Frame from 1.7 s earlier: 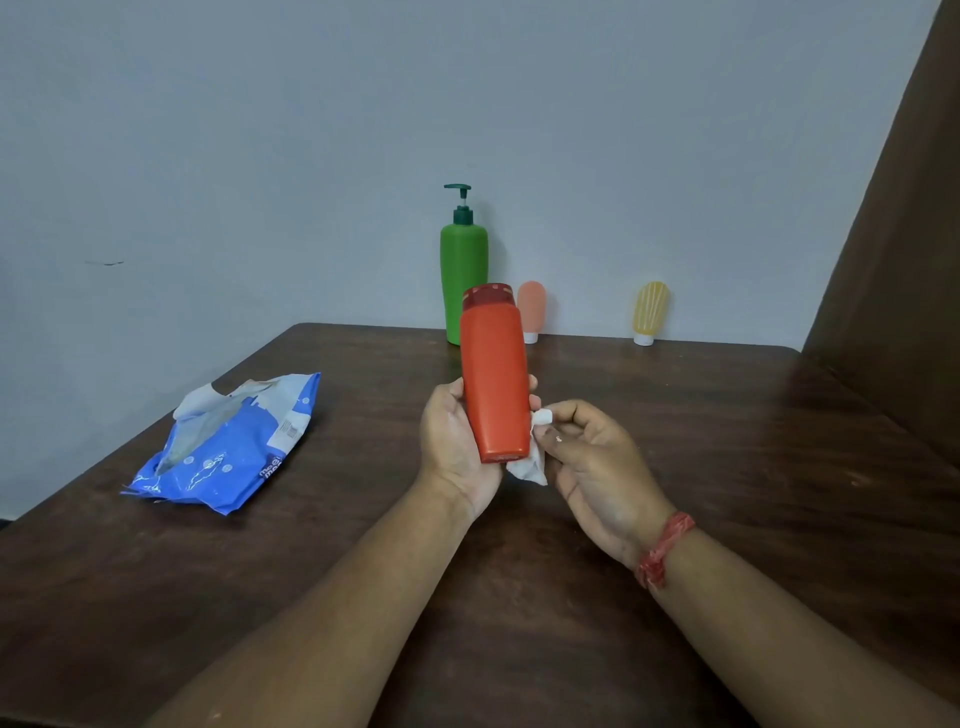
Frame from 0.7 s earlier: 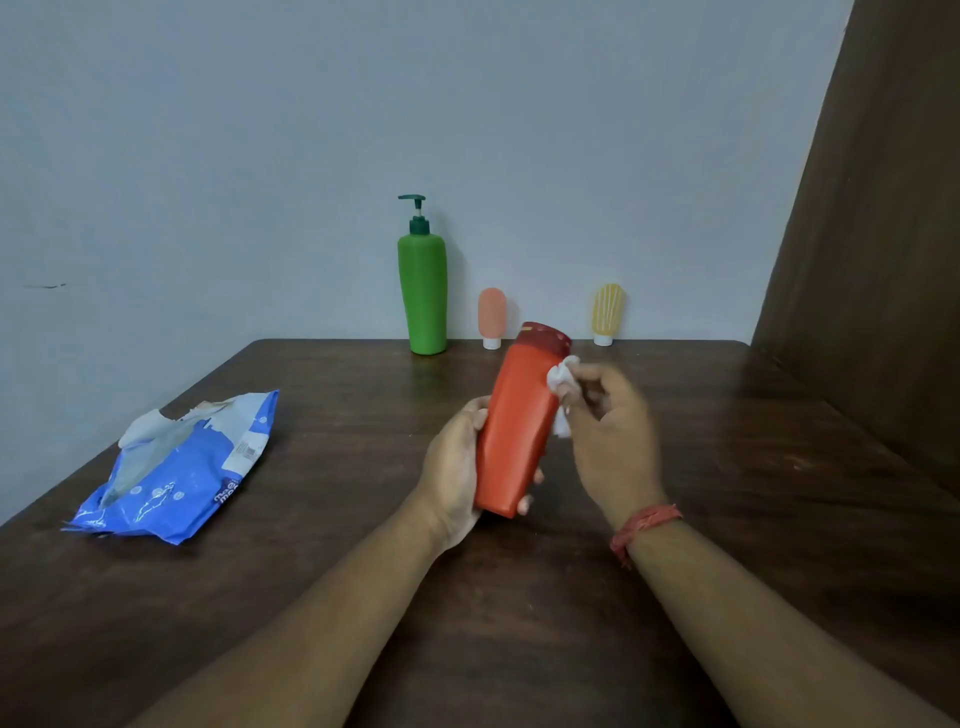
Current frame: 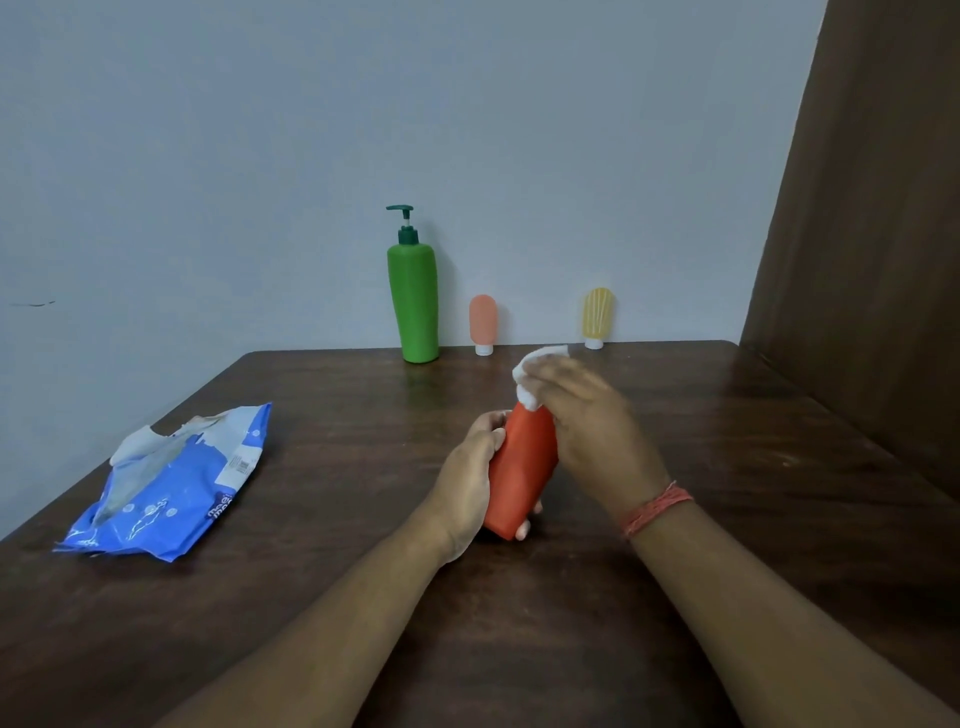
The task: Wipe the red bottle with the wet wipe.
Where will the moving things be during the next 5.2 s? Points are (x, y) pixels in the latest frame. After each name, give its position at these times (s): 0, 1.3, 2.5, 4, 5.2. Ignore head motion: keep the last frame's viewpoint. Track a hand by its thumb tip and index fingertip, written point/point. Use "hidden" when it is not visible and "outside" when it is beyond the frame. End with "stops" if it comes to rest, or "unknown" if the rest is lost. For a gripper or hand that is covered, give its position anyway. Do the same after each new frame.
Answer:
red shampoo bottle: (526, 450) (506, 430) (515, 431) (420, 393) (431, 404)
white wet wipe: (534, 374) (471, 419) (528, 381) (452, 452) (452, 430)
left hand: (501, 431)/(525, 420) (408, 392)/(499, 408) (466, 394)/(515, 409) (443, 382)/(441, 406) (413, 392)/(470, 404)
right hand: (561, 404)/(524, 371) (488, 463)/(461, 447) (549, 389)/(529, 392) (465, 461)/(449, 438) (473, 435)/(466, 436)

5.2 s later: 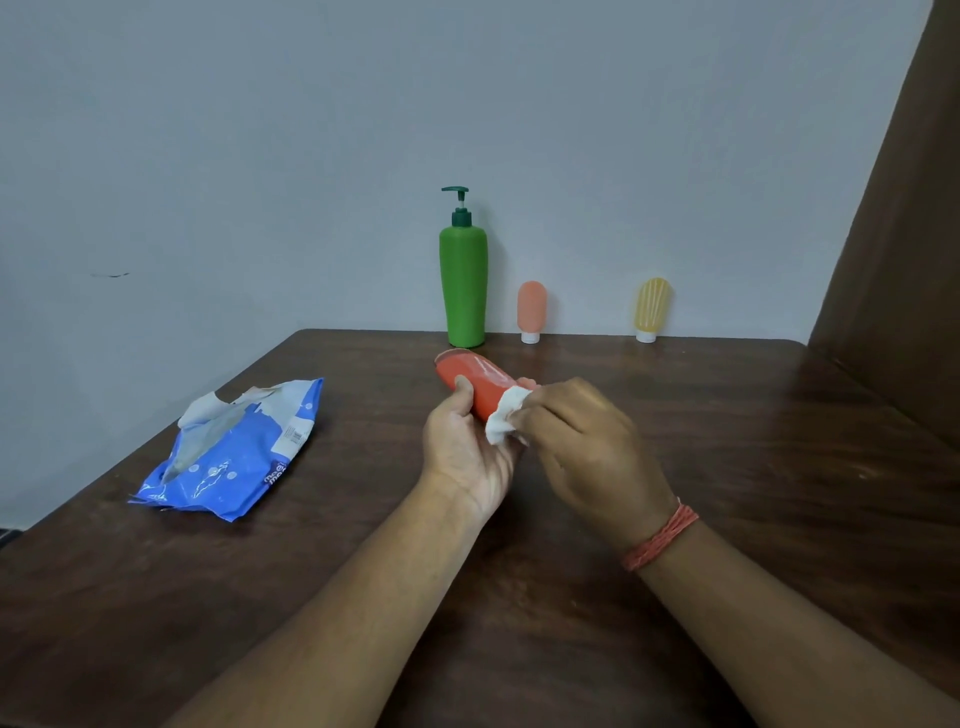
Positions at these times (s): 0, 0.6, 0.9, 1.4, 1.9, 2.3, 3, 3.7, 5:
red shampoo bottle: (483, 387) (526, 372) (540, 383) (589, 419) (600, 424) (592, 426) (571, 402) (576, 407) (582, 416)
white wet wipe: (506, 414) (546, 401) (559, 399) (609, 359) (670, 357) (643, 347) (624, 377) (628, 367) (606, 367)
left hand: (466, 374)/(522, 390) (496, 376)/(537, 378) (511, 380)/(539, 379) (565, 404)/(583, 412) (566, 407)/(584, 421) (559, 409)/(575, 418) (539, 394)/(560, 396) (547, 396)/(564, 400) (558, 402)/(577, 415)
right hand: (527, 421)/(520, 421) (562, 409)/(555, 402) (569, 398)/(564, 394) (631, 366)/(612, 358) (685, 358)/(662, 346) (652, 359)/(634, 345) (626, 364)/(627, 358) (631, 366)/(634, 351) (629, 382)/(616, 358)

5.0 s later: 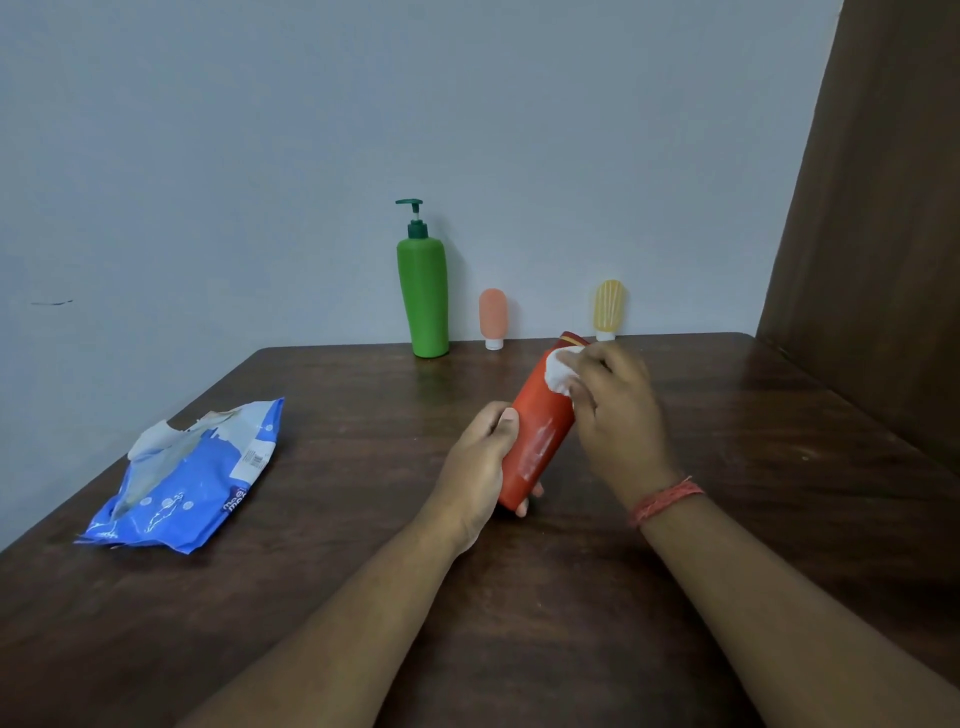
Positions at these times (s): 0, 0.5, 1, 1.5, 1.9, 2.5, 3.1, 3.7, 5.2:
red shampoo bottle: (540, 420) (537, 417) (513, 396) (498, 395) (510, 399) (527, 408) (536, 414) (532, 408) (532, 395)
white wet wipe: (561, 371) (522, 400) (487, 443) (496, 443) (519, 402) (536, 383) (550, 372) (534, 388) (567, 401)
left hand: (516, 408)/(535, 419) (487, 388)/(532, 404) (438, 382)/(511, 400) (438, 382)/(501, 395) (459, 382)/(513, 400) (474, 384)/(520, 403) (507, 400)/(527, 408) (537, 419)/(516, 398) (496, 387)/(529, 393)
right hand: (583, 384)/(569, 361) (551, 411)/(532, 400) (501, 459)/(487, 453) (508, 450)/(499, 445) (540, 414)/(526, 404) (564, 400)/(540, 385) (581, 391)/(554, 376) (561, 421)/(530, 391) (565, 379)/(574, 371)

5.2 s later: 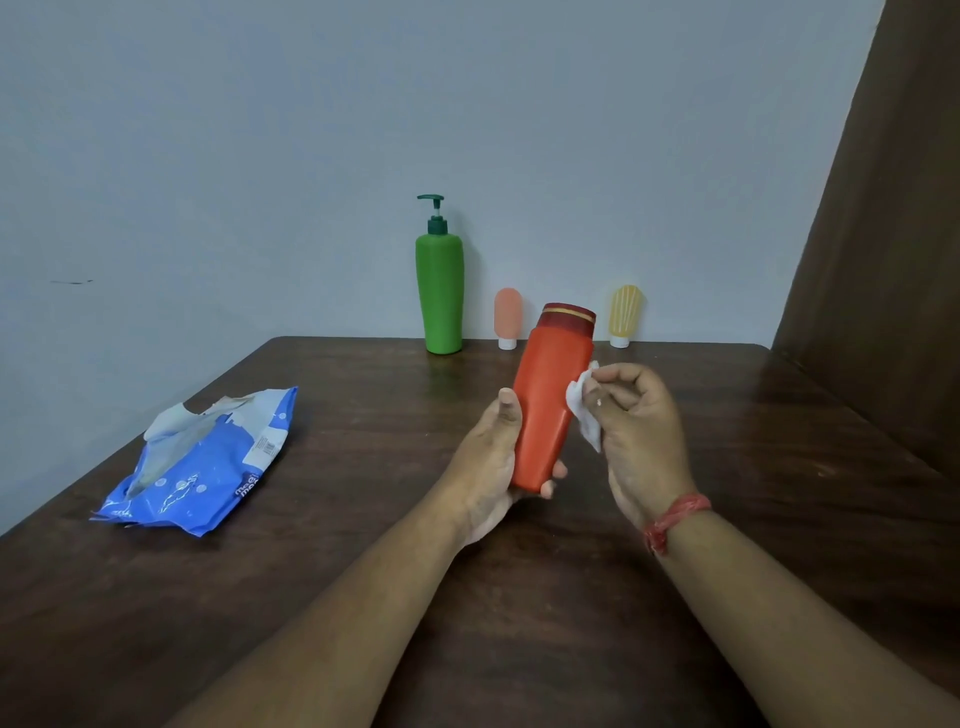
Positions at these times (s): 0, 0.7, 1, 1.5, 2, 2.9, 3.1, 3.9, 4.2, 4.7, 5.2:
red shampoo bottle: (549, 396) (466, 380) (476, 379) (470, 387) (529, 394) (549, 415) (534, 401) (469, 373) (490, 364) (509, 389) (516, 394)
white wet wipe: (583, 404) (511, 449) (485, 439) (497, 431) (520, 418) (544, 377) (547, 383) (504, 465) (531, 449) (551, 438) (558, 440)
left hand: (513, 386)/(545, 394) (431, 377)/(479, 392) (428, 376)/(488, 396) (419, 373)/(492, 391) (463, 382)/(533, 401) (502, 390)/(541, 412) (480, 376)/(539, 402) (410, 368)/(479, 389) (457, 368)/(481, 367) (537, 466)/(500, 394) (538, 473)/(496, 418)
right hand: (583, 382)/(592, 374) (507, 439)/(509, 435) (496, 448)/(478, 438) (518, 435)/(505, 432) (518, 409)/(516, 411) (569, 396)/(542, 372) (560, 399)/(543, 378) (501, 443)/(506, 442) (520, 438)/(527, 428) (545, 423)/(548, 420) (553, 422)/(558, 421)

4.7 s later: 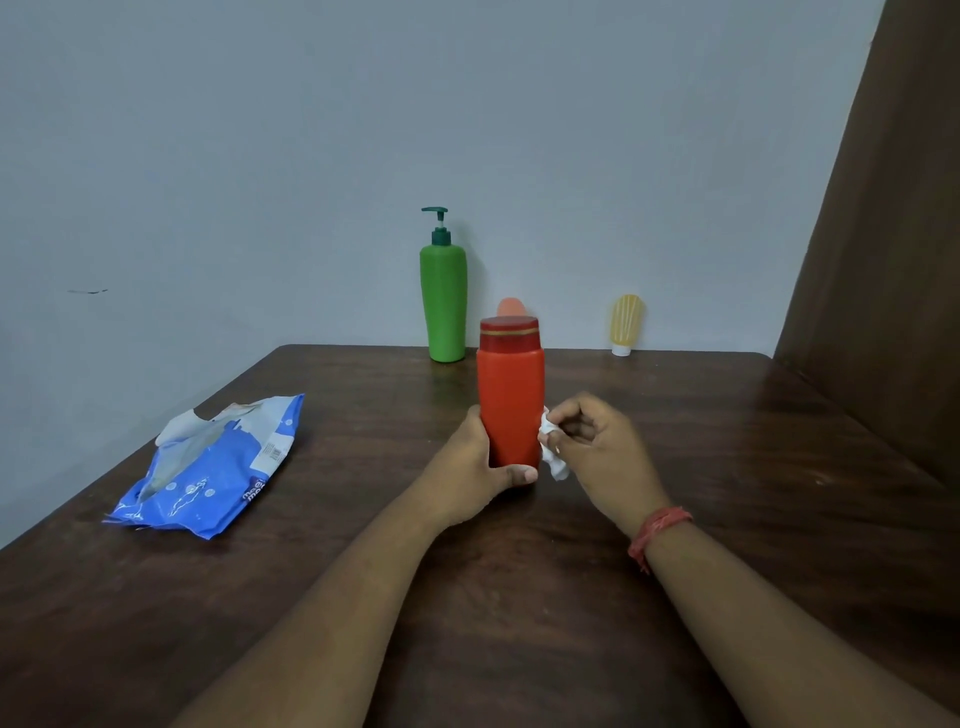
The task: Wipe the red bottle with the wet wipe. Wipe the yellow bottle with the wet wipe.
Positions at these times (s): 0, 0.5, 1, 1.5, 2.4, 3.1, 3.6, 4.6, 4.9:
red shampoo bottle: (510, 396) (518, 402) (536, 390) (574, 331) (573, 304) stops
white wet wipe: (550, 444) (557, 447) (634, 416) (655, 382) (650, 371) (693, 365) (695, 366) (591, 422) (574, 437)
small yellow striped bottle: (626, 324) (626, 324) (626, 324) (626, 324) (626, 324) (626, 324) (628, 321) (517, 407) (515, 428)
left hand: (537, 472)/(501, 402) (538, 479)/(497, 425) (540, 460)/(516, 434) (575, 385)/(555, 370) (572, 352)/(552, 340) (627, 355)/(605, 346) (625, 347)/(605, 331) (519, 444)/(500, 431) (513, 463)/(495, 442)
right hand: (545, 430)/(547, 427) (552, 429)/(557, 428) (638, 404)/(646, 401) (661, 369)/(671, 367) (654, 359)/(662, 353) (699, 354)/(709, 350) (700, 355)/(713, 351) (599, 408)/(606, 406) (572, 413)/(573, 410)

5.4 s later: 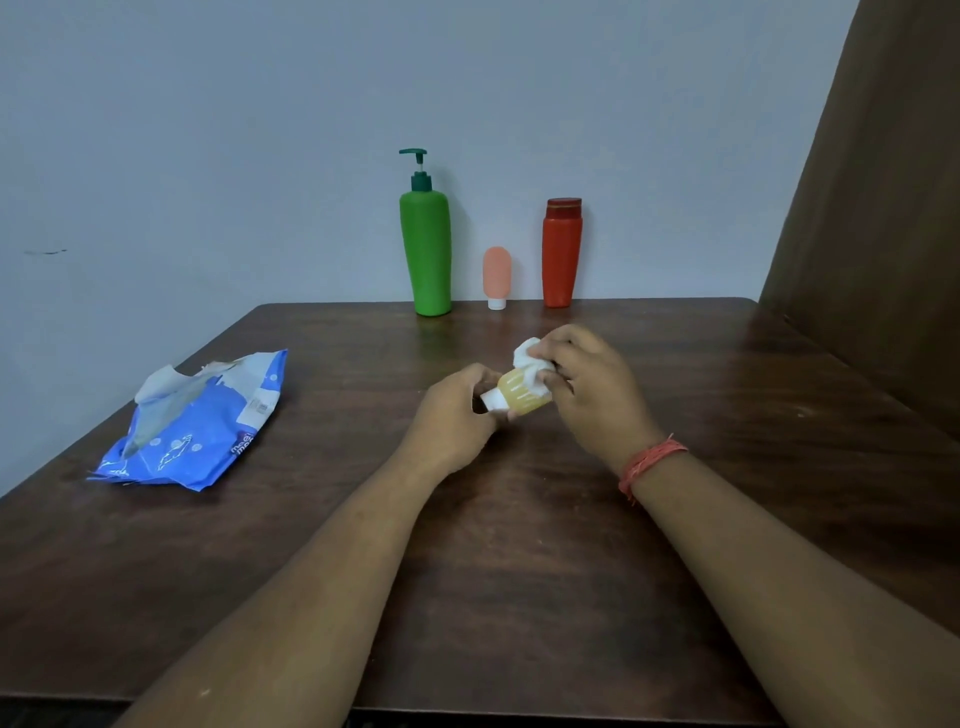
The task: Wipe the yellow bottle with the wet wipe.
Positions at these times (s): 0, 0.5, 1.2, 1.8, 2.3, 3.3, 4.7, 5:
white wet wipe: (530, 362) (539, 377) (530, 392) (537, 387) (539, 388) (538, 382) (520, 366) (535, 361)
left hand: (513, 412)/(504, 385) (513, 408)/(505, 381) (510, 404)/(507, 388) (508, 407)/(509, 383) (507, 406)/(507, 382) (516, 400)/(505, 375) (532, 392)/(501, 380) (530, 395)/(502, 376)

